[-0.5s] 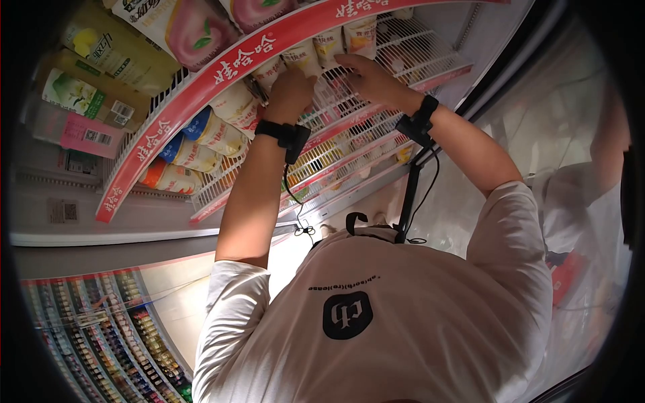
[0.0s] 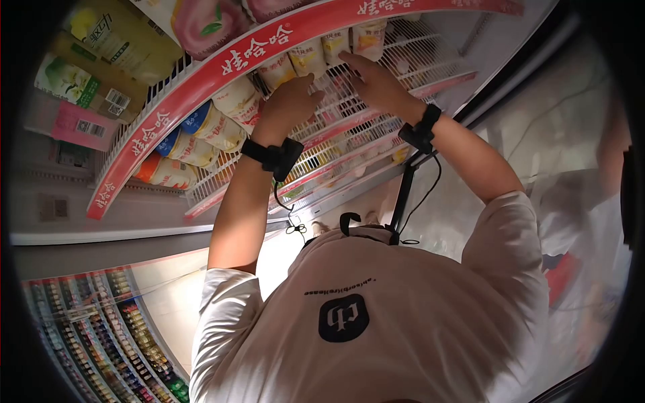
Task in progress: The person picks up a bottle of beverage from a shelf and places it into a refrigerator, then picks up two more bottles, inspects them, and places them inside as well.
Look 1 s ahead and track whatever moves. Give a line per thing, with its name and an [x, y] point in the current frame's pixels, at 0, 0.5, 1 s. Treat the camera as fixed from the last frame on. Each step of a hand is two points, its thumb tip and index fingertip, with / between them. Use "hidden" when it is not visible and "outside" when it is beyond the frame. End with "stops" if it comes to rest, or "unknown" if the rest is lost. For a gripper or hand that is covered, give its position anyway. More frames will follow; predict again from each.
left hand: [324, 90]/[313, 82] [332, 80]/[318, 78] [332, 98]/[322, 97]

